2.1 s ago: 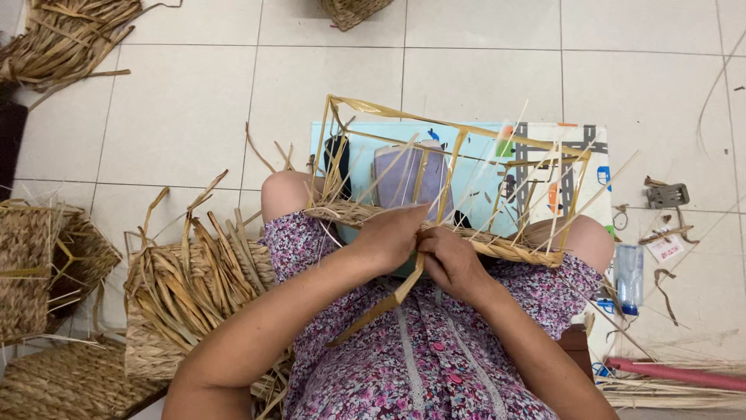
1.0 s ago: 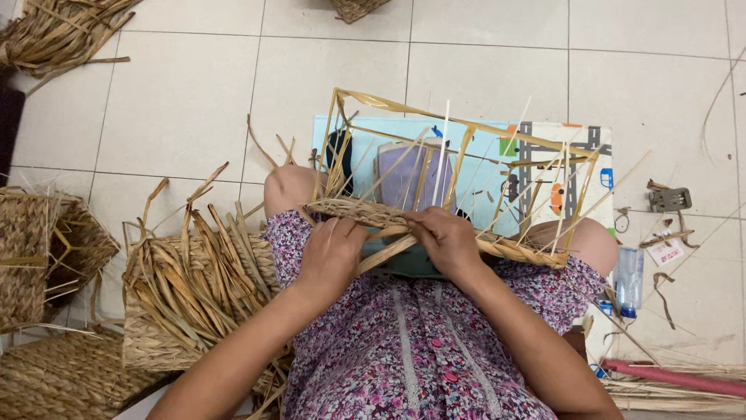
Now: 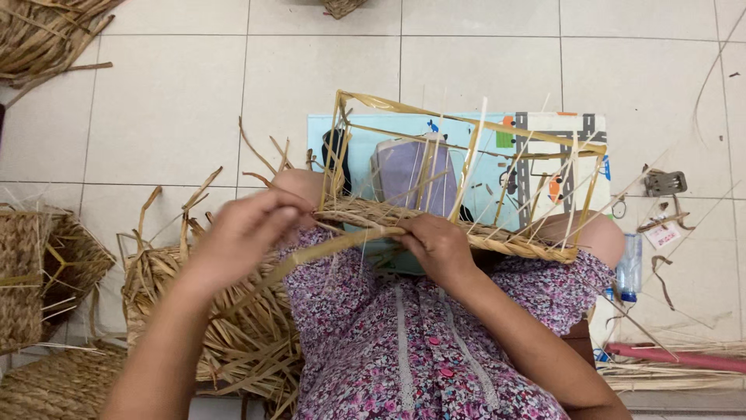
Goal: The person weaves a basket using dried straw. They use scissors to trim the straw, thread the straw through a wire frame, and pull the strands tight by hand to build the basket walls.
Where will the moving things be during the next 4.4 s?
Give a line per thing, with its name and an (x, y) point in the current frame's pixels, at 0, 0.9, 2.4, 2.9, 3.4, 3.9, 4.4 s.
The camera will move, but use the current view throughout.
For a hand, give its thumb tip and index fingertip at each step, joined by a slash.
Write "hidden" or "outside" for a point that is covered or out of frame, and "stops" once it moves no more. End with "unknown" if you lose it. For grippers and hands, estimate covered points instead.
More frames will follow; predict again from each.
left hand: (308, 217)/(327, 218) (413, 312)/(429, 301) (361, 222)/(362, 220) (383, 216)/(382, 203) (400, 293)/(399, 284) (375, 226)/(377, 205) (379, 224)/(376, 219)
right hand: (399, 239)/(401, 226) (409, 229)/(403, 220) (388, 237)/(390, 223) (393, 222)/(399, 218) (392, 222)/(389, 216) (402, 227)/(395, 215) (403, 198)/(410, 211)

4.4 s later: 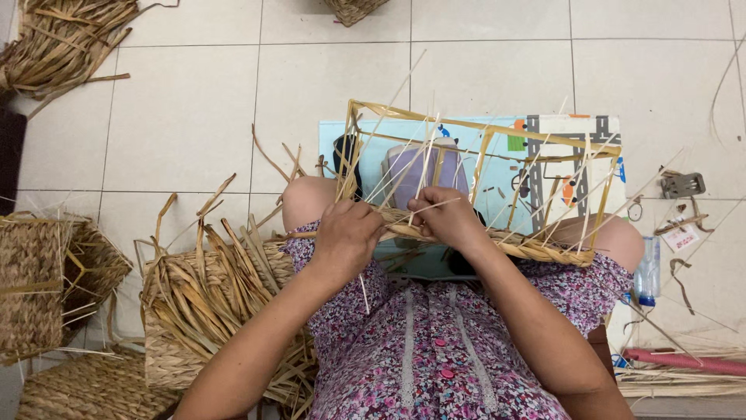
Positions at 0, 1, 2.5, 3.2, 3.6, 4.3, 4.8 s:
partly woven wire-frame basket: (476, 190) (485, 201) (477, 197) (481, 197) (468, 191) (467, 192) (458, 191)
long dried straw strand: hidden hidden hidden hidden hidden (252, 243) (297, 262)
left hand: (385, 228)/(381, 224) (386, 243)/(390, 234) (391, 222)/(384, 230) (377, 232)/(381, 223) (309, 270)/(318, 265) (279, 258)/(274, 258) (307, 265)/(310, 249)
right hand: (409, 203)/(416, 216) (384, 260)/(385, 256) (422, 217)/(421, 207) (402, 236)/(405, 230) (396, 213)/(395, 212) (440, 238)/(442, 227) (415, 253)/(412, 250)

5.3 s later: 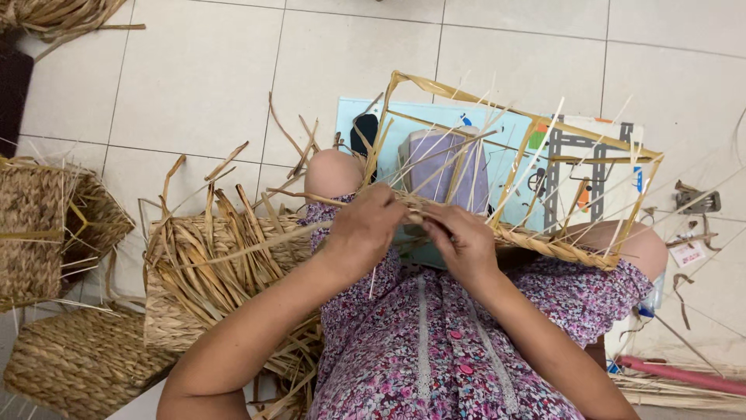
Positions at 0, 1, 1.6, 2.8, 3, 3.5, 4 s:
long dried straw strand: (305, 231) (348, 227) (359, 227) (356, 268) (330, 238) (359, 227) (381, 214)
left hand: (400, 219)/(402, 212) (394, 247)/(397, 240) (345, 199)/(352, 189) (388, 240)/(393, 235) (371, 280)/(398, 261) (352, 207)/(354, 199) (359, 217)/(363, 209)
right hand: (427, 227)/(426, 212) (423, 202)/(427, 205) (394, 221)/(400, 212) (416, 222)/(415, 211) (391, 205)/(397, 203) (400, 200)/(395, 192) (400, 204)/(396, 194)

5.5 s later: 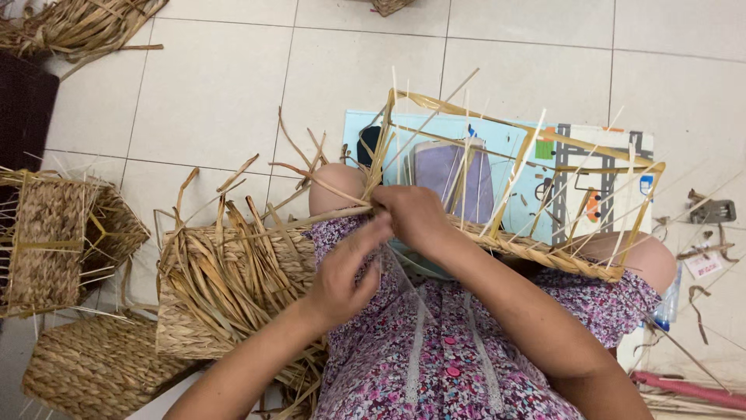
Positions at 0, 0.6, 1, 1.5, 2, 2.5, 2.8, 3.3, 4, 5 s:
long dried straw strand: (321, 218) (359, 229) (360, 241) (373, 219) (361, 213) (332, 141) (323, 169) (383, 130) (359, 192) (343, 204)
left hand: (378, 263)/(384, 236) (364, 229)/(358, 206) (343, 224)/(347, 216) (350, 206)/(354, 195) (346, 229)/(350, 222) (363, 200)/(359, 186) (358, 189)/(355, 187) (366, 187)/(369, 179) (352, 208)/(348, 196) (334, 203)/(323, 203)
right hand: (381, 215)/(382, 208) (385, 215)/(380, 207) (383, 207)/(383, 207) (387, 209)/(387, 208) (367, 216)/(373, 210) (376, 216)/(380, 214) (371, 222)/(374, 215) (374, 197)/(382, 195) (377, 205)/(375, 201) (377, 216)/(365, 206)

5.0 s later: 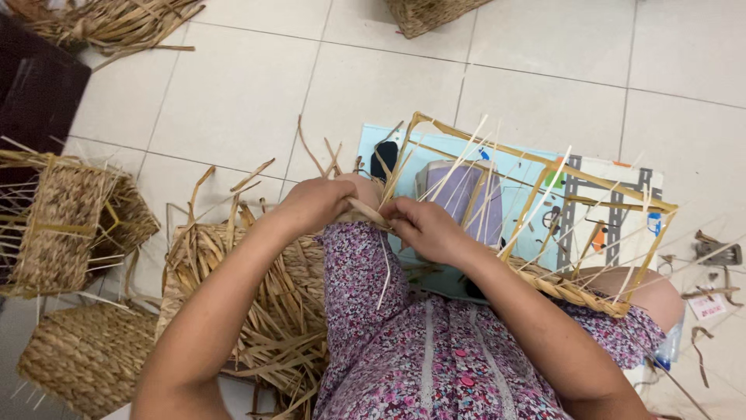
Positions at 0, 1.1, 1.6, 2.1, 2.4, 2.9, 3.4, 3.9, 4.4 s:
partly woven wire-frame basket: (525, 219) (522, 213) (502, 173) (435, 105) (415, 115) (422, 129) (433, 149) (467, 187) (455, 195)
long dried straw strand: (361, 210) (327, 201) (305, 123) (296, 132) (350, 216) (393, 222) (408, 223) (462, 215) (454, 218)
left hand: (353, 208)/(341, 208) (368, 225)/(366, 217) (353, 145)/(361, 154) (289, 90)/(293, 97) (275, 128)/(281, 126) (298, 151)/(301, 145) (325, 163)/(327, 156) (386, 173)/(391, 175) (396, 193)/(387, 178)
right hand: (394, 224)/(383, 214) (389, 211)/(392, 201) (486, 179)/(491, 175) (585, 161)/(594, 146) (547, 189)/(554, 178) (545, 202)/(548, 195) (545, 212)/(547, 206) (544, 239)/(545, 235) (527, 246)/(528, 240)

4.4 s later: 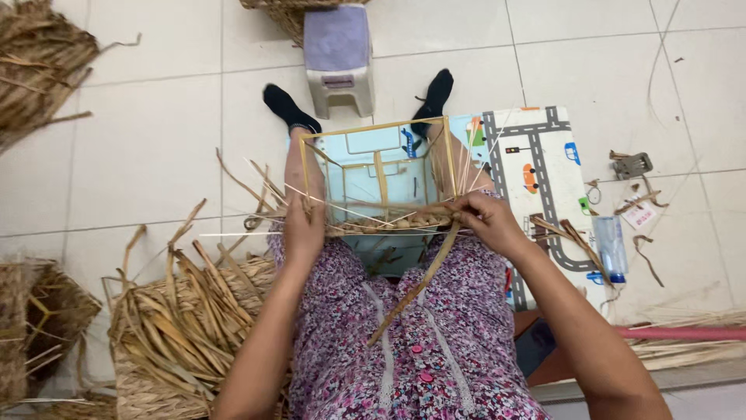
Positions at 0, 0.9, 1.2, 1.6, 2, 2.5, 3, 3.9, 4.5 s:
partly woven wire-frame basket: (379, 187) (372, 188) (375, 191) (368, 190) (364, 190) (367, 195) (365, 186) stops
long dried straw strand: (385, 209) (398, 217) (416, 218) (429, 218) (413, 226) (406, 222) (410, 216) (379, 217) (353, 219)
left hand: (321, 201)/(309, 189) (459, 202)/(455, 201) (428, 228)/(424, 233) (419, 227)/(423, 219) (398, 226)/(399, 222) (397, 188)/(394, 189) (409, 225)/(401, 222) (368, 242)/(376, 242) (410, 224)/(413, 219)
right hand: (457, 216)/(457, 210) (456, 237)/(461, 228) (458, 222)/(457, 214) (442, 225)/(435, 219) (436, 214)/(432, 211) (436, 210)/(445, 210) (444, 212)/(451, 213) (438, 223)/(436, 221) (438, 218)/(432, 213)

